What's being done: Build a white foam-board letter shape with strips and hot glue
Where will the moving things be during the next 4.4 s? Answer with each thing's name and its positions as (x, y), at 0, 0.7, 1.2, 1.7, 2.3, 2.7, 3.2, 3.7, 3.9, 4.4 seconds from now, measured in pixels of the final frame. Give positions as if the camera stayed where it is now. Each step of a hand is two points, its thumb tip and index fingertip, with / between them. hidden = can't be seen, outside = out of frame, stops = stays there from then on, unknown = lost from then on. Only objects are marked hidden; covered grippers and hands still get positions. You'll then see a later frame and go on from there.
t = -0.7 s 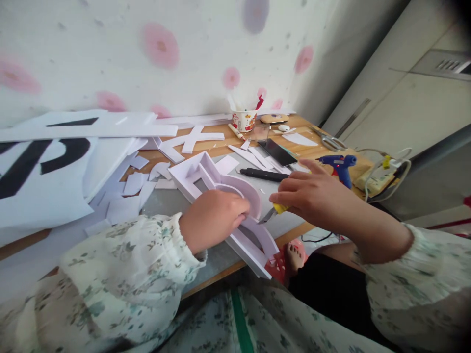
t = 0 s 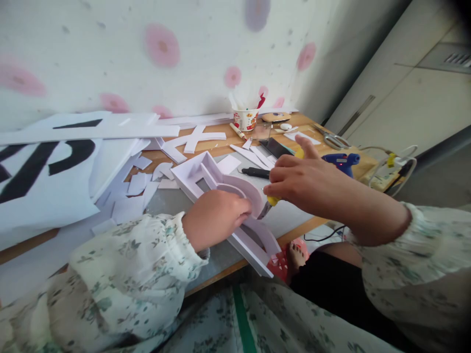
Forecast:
yellow utility knife: (274, 197) (269, 194) (284, 205) (361, 213) (324, 239) (305, 242) (302, 242) (301, 241) (301, 241) (294, 233)
short white foam strip: (255, 228) (255, 230) (266, 241) (314, 248) (293, 220) (287, 224) stops
left hand: (245, 215)/(245, 218) (244, 214)/(244, 218) (255, 224)/(252, 229) (295, 234)/(289, 242) (280, 221)/(272, 230) stops
right hand: (281, 186)/(275, 200) (272, 188)/(272, 196) (286, 195)/(286, 205) (357, 204)/(342, 205) (326, 254)/(313, 217) (318, 264)/(297, 222) (316, 264)/(294, 222) (316, 266)/(293, 223) (316, 267)/(294, 222) (322, 273)/(292, 224)

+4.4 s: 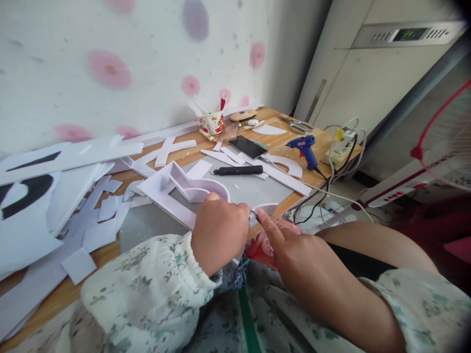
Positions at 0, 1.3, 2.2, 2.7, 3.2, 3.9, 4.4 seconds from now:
yellow utility knife: (261, 221) (255, 223) (252, 192) (253, 195) (253, 195) (255, 194) hidden
short white foam strip: (252, 214) (251, 213) (212, 208) (215, 213) (215, 211) (214, 189) (219, 196)
white foam offcut: hidden (266, 211) (243, 192) stops
left hand: (244, 214)/(239, 226) (245, 214)/(238, 223) (206, 198)/(205, 205) (215, 204)/(215, 209) (213, 201)/(213, 208) (203, 186)/(200, 194) (198, 192)/(203, 199)
right hand: (291, 251)/(260, 213) (278, 243)/(255, 215) (259, 200)/(246, 184) (259, 201)/(246, 186) (259, 202)/(246, 186) (254, 201)/(248, 178) (228, 189)/(236, 195)

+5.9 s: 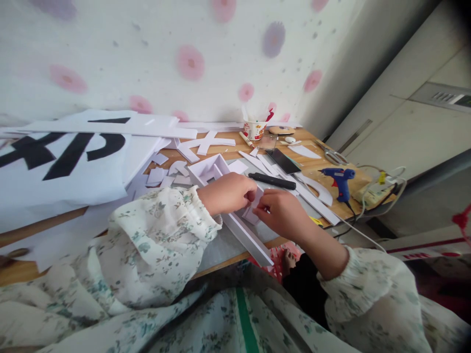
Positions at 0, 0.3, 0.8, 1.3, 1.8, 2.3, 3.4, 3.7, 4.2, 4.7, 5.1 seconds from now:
yellow utility knife: hidden hidden (307, 212) (280, 202) (316, 201) (300, 210) (309, 200) (314, 204) (309, 203) (311, 217) (307, 225)
short white foam strip: (254, 203) (255, 204) (278, 201) (277, 195) (281, 195) (294, 207) (282, 201) (285, 200) (288, 202) (293, 212) (298, 219)
left hand: (244, 200)/(250, 206) (244, 200)/(250, 207) (279, 179)/(276, 187) (285, 190)/(270, 181) (291, 192)/(271, 181) (306, 203)/(282, 192) (287, 198)/(274, 190) (287, 194)/(276, 196) (301, 202)/(288, 192) (302, 201)/(287, 210) (305, 201)/(294, 217)
right hand: (256, 209)/(262, 216) (257, 209)/(261, 216) (292, 189)/(292, 198) (278, 208)/(280, 194) (309, 199)/(301, 192) (297, 203)/(292, 205) (293, 191)/(294, 201) (295, 197)/(292, 206) (289, 200)/(290, 207) (302, 215)/(303, 219) (302, 222)/(302, 224)

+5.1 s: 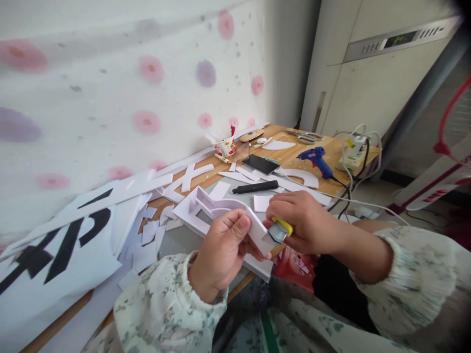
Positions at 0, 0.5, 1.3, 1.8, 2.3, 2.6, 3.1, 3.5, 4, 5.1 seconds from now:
yellow utility knife: (281, 228) (282, 225) (275, 201) (293, 197) (281, 217) (276, 218) (277, 222) (279, 218) (279, 222) (279, 203)
short white foam strip: (258, 232) (267, 241) (260, 229) (256, 220) (253, 219) (255, 223) (258, 229) (265, 238) (263, 235) (266, 240)
left hand: (254, 216)/(260, 229) (259, 221)/(264, 239) (254, 217)/(256, 233) (249, 217)/(257, 215) (272, 241)/(252, 203) (276, 247)/(251, 208) (277, 255)/(253, 213) (284, 267)/(260, 219) (280, 263)/(258, 218) (282, 273)/(260, 222)
right hand: (275, 228)/(275, 230) (269, 220)/(274, 227) (264, 202)/(268, 206) (263, 215)/(267, 215) (276, 219)/(267, 216) (279, 218)/(268, 216) (282, 221)/(271, 220) (280, 214)/(271, 214) (282, 219)/(271, 218) (270, 205)/(265, 201)

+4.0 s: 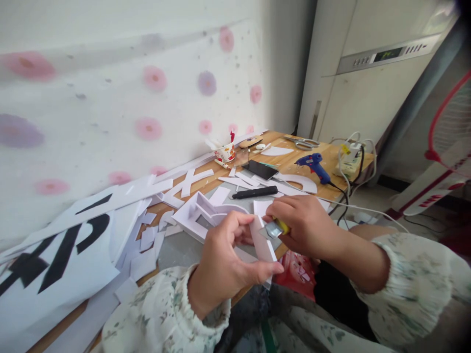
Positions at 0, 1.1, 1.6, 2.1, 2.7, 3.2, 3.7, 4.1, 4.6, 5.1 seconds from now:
yellow utility knife: (278, 227) (280, 209) (262, 201) (246, 207) stops
blue hot glue gun: (313, 165) (313, 165) (313, 165) (315, 164) (308, 156) (300, 186) (278, 207) (271, 211) stops
short white foam strip: (263, 240) (266, 246) (230, 211) (226, 203) (233, 212) (235, 223) (238, 216) (241, 220) stops
left hand: (280, 268)/(258, 223) (282, 278)/(260, 227) (216, 201)/(250, 209) (215, 196)/(243, 199) (230, 200)/(233, 210) (241, 219)/(239, 224) (232, 214)/(233, 218) (236, 219)/(236, 221) (236, 218)/(234, 224) (230, 216)/(230, 219)
right hand: (281, 224)/(270, 223) (270, 210)/(265, 207) (258, 206)/(260, 201) (311, 156)/(315, 160) (311, 160)/(316, 160) (299, 195)/(299, 188) (283, 219)/(286, 219) (279, 220)/(285, 218) stops

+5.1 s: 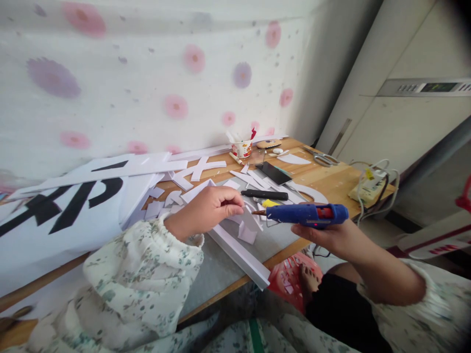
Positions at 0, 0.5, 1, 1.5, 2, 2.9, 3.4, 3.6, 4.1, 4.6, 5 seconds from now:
blue hot glue gun: (309, 214) (311, 217) (325, 214) (359, 206) (359, 204) (352, 212) (318, 228) (305, 229) (302, 231) (310, 226) (323, 220)
short white foam strip: (250, 215) (245, 211) (242, 204) (251, 198) (251, 199) (247, 191) (249, 184) stops
left hand: (243, 209)/(242, 212) (237, 202)/(235, 205) (233, 195)/(229, 199) (243, 198)/(239, 205) (243, 198)/(240, 204) (241, 192)/(234, 198) (244, 191)/(229, 206) stops
right hand: (292, 228)/(294, 223) (295, 230)/(295, 227) (300, 227)/(298, 218) (305, 217)/(309, 215) (304, 216)/(309, 216) (305, 221)/(310, 222) (293, 226)/(292, 225) (292, 229)/(291, 227) (292, 227)/(296, 230) (296, 223)/(302, 230) (302, 217)/(308, 223)

